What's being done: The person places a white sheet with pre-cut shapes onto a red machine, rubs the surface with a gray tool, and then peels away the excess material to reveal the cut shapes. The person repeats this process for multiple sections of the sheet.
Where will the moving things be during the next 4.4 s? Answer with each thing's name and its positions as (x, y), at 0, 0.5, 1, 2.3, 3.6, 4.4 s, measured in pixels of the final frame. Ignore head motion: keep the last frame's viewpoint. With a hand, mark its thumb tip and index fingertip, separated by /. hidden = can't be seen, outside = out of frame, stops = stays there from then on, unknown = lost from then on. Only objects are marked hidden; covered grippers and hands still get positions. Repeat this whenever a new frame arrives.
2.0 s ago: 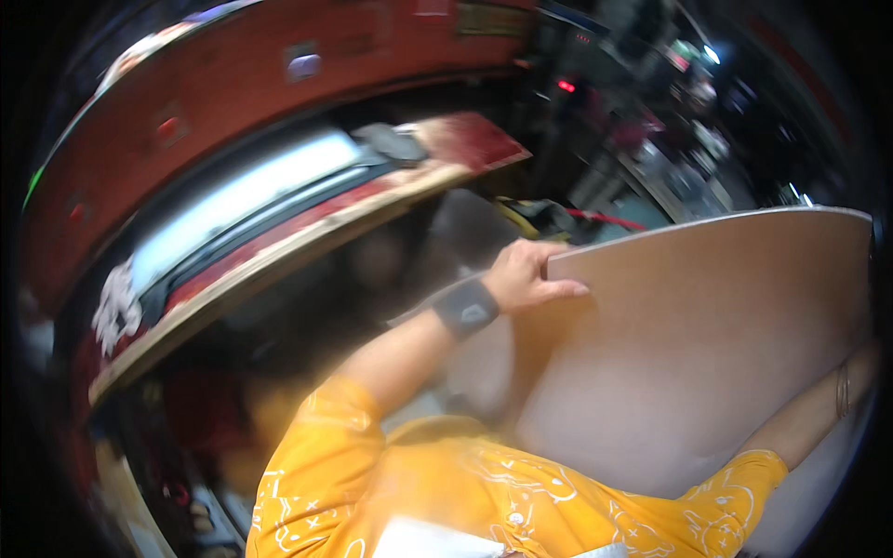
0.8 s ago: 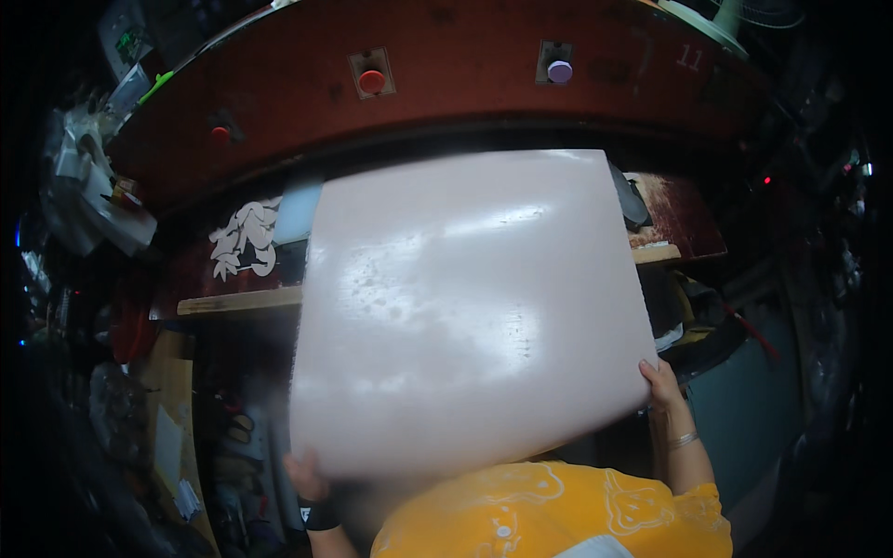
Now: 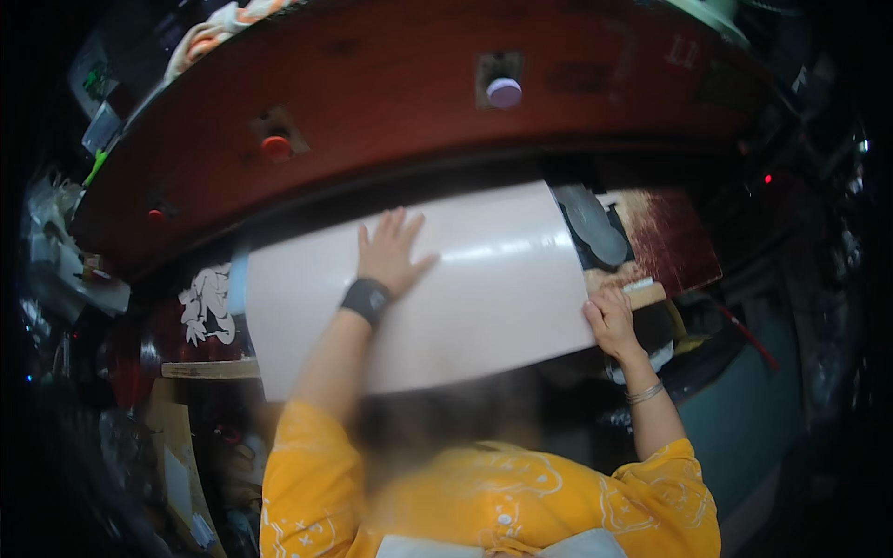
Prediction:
large glossy white sheet: (426, 293) (423, 253) (355, 227) stops
gray sole-shaped cutting die: (593, 226) (593, 226) (575, 190) (272, 240) hidden (281, 274)
red sliding press table with wooden rail: (649, 258) (649, 258) (649, 258) (649, 258) (358, 332) (345, 337)
left hand: (431, 255)/(414, 215) (404, 225)/(392, 192) (320, 266)/(322, 239) (280, 299)/(272, 296) (313, 350)/(305, 351) (308, 346)/(302, 352)
right hand: (584, 306)/(586, 304) (596, 287)/(598, 276) (582, 208)/(585, 184) (277, 260)/(277, 224) (556, 146)/(591, 138) (375, 356)/(383, 332)

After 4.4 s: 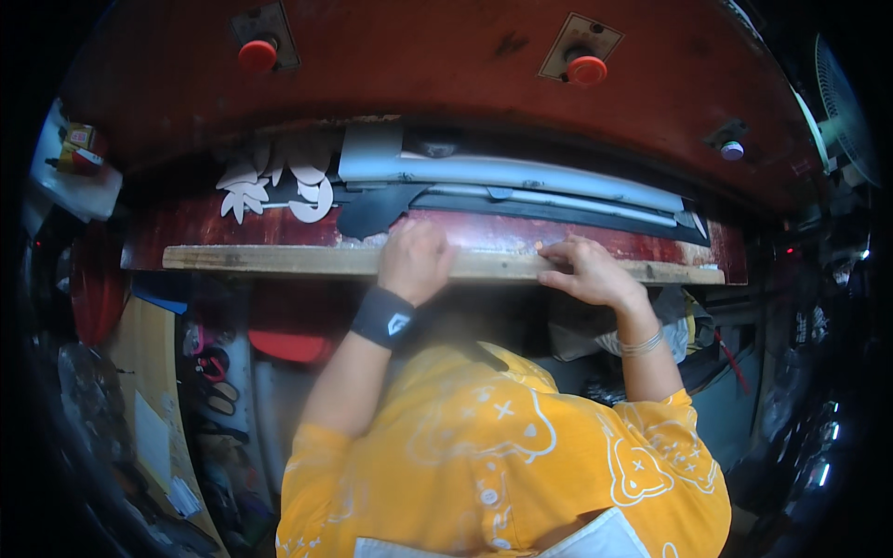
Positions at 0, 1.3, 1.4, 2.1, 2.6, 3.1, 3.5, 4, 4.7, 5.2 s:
gray sole-shaped cutting die: (437, 146) (496, 129) (495, 138) (495, 138) (495, 138) (495, 138) (512, 122) (536, 128) (536, 148) (536, 148)
red sliding press table with wooden rail: (467, 240) (465, 222) (467, 224) (492, 235) (494, 238) (488, 233) (485, 211) (485, 211) (511, 233) (508, 235)
left hand: (451, 244)/(437, 250) (448, 217)/(445, 205) (459, 231)/(457, 219) (472, 254)/(463, 256) (468, 250)/(461, 250) (478, 252)/(467, 254) (466, 208)/(472, 173) (462, 210)/(467, 177) (495, 258)/(492, 251) (488, 254)/(486, 256)
right hand: (545, 273)/(547, 249) (478, 121)/(493, 86) (550, 98)/(564, 74) (715, 163)/(723, 162) (537, 280)/(538, 252) (521, 159)/(527, 134) (500, 120)/(501, 85) (518, 131)/(527, 95) (723, 106)/(747, 125) (560, 276)/(561, 257)

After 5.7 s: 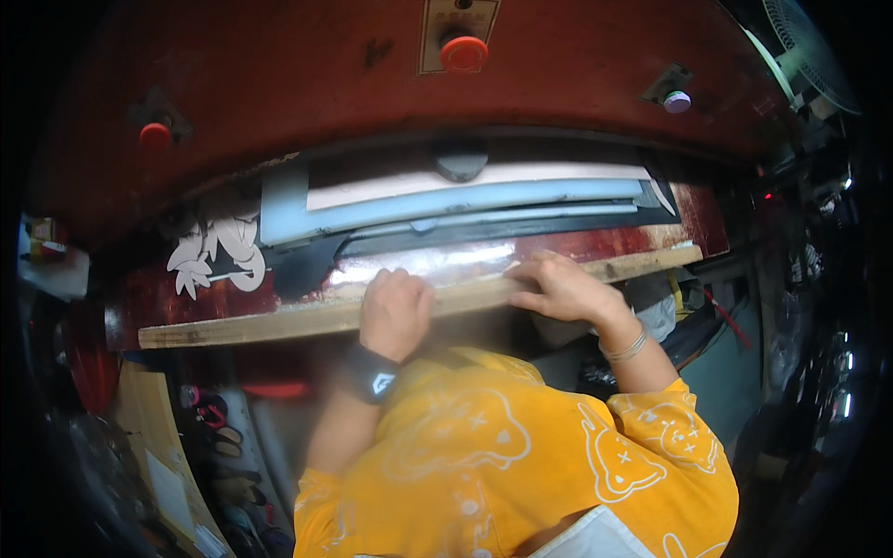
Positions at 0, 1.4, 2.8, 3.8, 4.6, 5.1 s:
gray sole-shaped cutting die: (462, 163) (462, 163) (462, 163) (536, 130) hidden hidden
red sliding press table with wooden rail: (440, 269) (449, 252) (472, 266) (479, 249) (474, 262) (486, 263)
left hand: (426, 288)/(419, 296) (453, 275)/(458, 253) (458, 284)/(453, 287) (453, 240)/(460, 199) (485, 289)/(481, 279) (483, 282)/(480, 276)
right hand: (518, 294)/(517, 278) (565, 83)/(596, 63) (541, 258)/(532, 250) (524, 146)/(529, 112) (652, 162)/(668, 146) (568, 289)/(566, 260)

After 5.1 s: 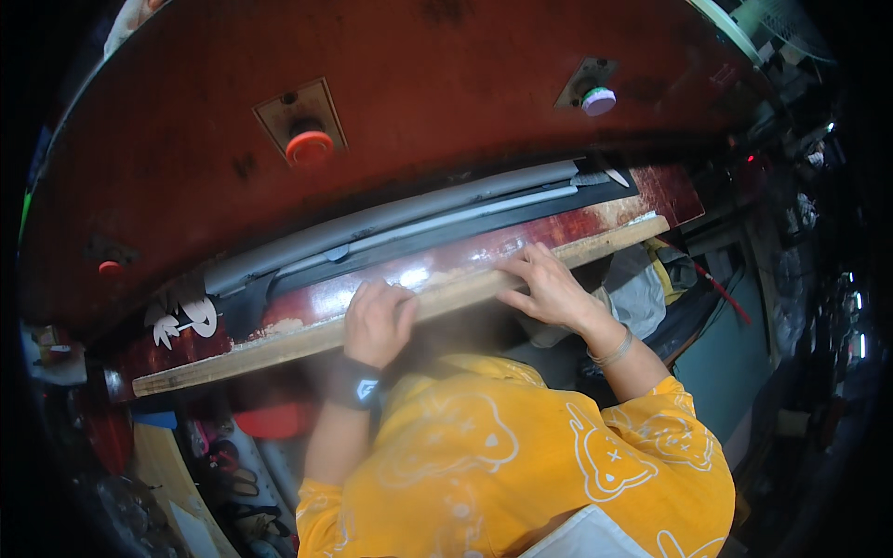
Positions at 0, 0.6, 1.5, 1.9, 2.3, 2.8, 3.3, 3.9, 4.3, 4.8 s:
gray sole-shaped cutting die: hidden (446, 143) (479, 129) (487, 154) (487, 154) (487, 154) (487, 154) (505, 128) (515, 130) (523, 133)
red sliding press table with wooden rail: (412, 282) (423, 268) (408, 267) (418, 274) (433, 270) (451, 267) (445, 270) (459, 259) (459, 259) (457, 270)
left hand: (411, 302)/(407, 296) (420, 276)/(412, 269) (389, 226)/(393, 199) (442, 302)/(447, 282) (437, 297)/(434, 289) (434, 293)/(429, 291) (432, 294)/(425, 295) (415, 241)/(419, 192) unknown
right hand: (507, 294)/(501, 264) (441, 157)/(456, 117) (470, 147)/(477, 114) (552, 52)/(595, 35) (569, 108)/(605, 81) (507, 279)/(504, 264) (514, 198)/(515, 176) (520, 141)/(512, 118) (519, 151)/(516, 129) (523, 141)/(527, 117)

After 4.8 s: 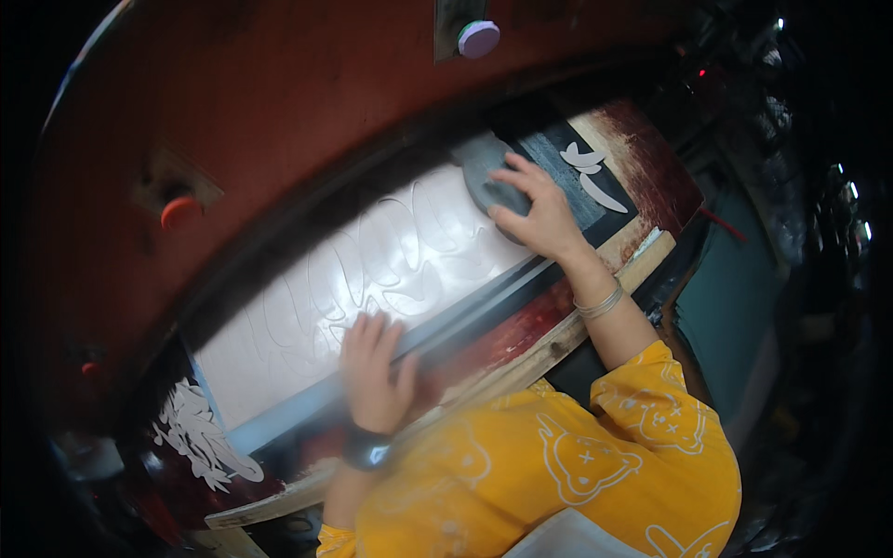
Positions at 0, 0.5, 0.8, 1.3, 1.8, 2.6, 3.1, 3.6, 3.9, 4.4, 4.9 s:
large glossy white sheet: (349, 272) (349, 272) (349, 272) (349, 272) (349, 272) (349, 272) (403, 327) (386, 339) (400, 327) (404, 321) (419, 322)
gray sole-shaped cutting die: (495, 174) (491, 211) (491, 211) (491, 211) (491, 211) (639, 263) (646, 290) stops
red sliding press table with wooden rail: (467, 363) (448, 339) (423, 320) (438, 280) (437, 298) (491, 396) stops
bunch of curved white cut-out pieces: hidden hidden hidden hidden hidden hidden hidden (590, 371) (565, 387) (451, 434) (544, 422)
left hand: (409, 362)/(400, 331) (436, 410)/(434, 403) (431, 401)/(426, 399) (417, 389)/(410, 395) (438, 399)/(427, 408) (474, 457)/(475, 438) (574, 447)/(577, 430) (573, 380)/(571, 355) (559, 404)/(558, 371) (445, 435)/(466, 418) (552, 432)/(547, 403)
right hand: (503, 207)/(500, 172) (592, 145)/(641, 108) (585, 201)/(645, 133) (533, 310)/(536, 300) (553, 313)/(554, 305) (638, 295)/(640, 271) (614, 369)/(599, 365) (621, 366)/(604, 368) (598, 387)/(576, 385) (604, 378)/(582, 382) (565, 420)/(544, 421)

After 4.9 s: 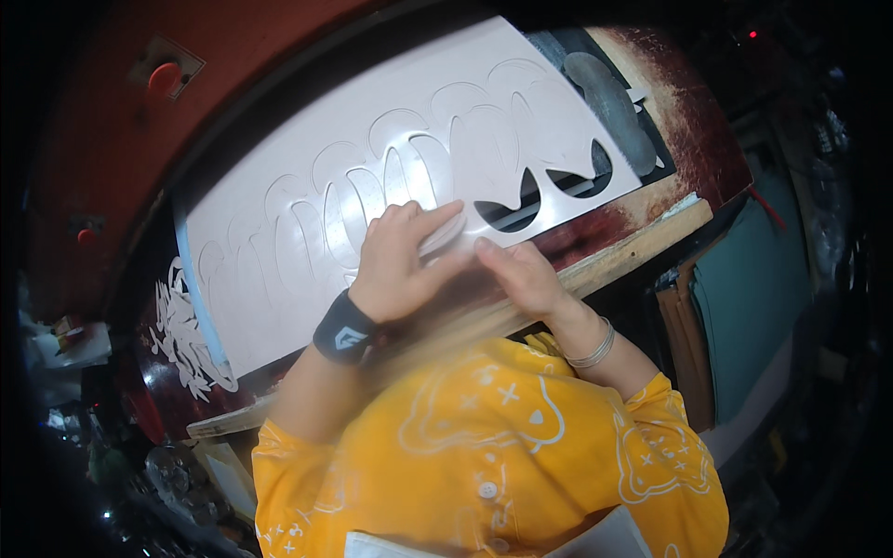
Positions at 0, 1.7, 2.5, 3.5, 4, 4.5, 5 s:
bunch of curved white cut-out pieces: (444, 234) (406, 247) (362, 282) (332, 276) (138, 329) (316, 293) (272, 325)
left hand: (454, 254)/(452, 208) (407, 264)/(396, 226) (372, 303)/(361, 264) (344, 283)/(339, 249) (146, 297)/(146, 292) (330, 310)/(313, 271) (272, 330)/(254, 297)
right hand: (476, 242)/(453, 245) (440, 258)/(412, 265) (389, 286)/(368, 295) (373, 263)/(363, 273) (411, 268)/(401, 279) (351, 294)/(331, 302) (309, 339)/(317, 331)

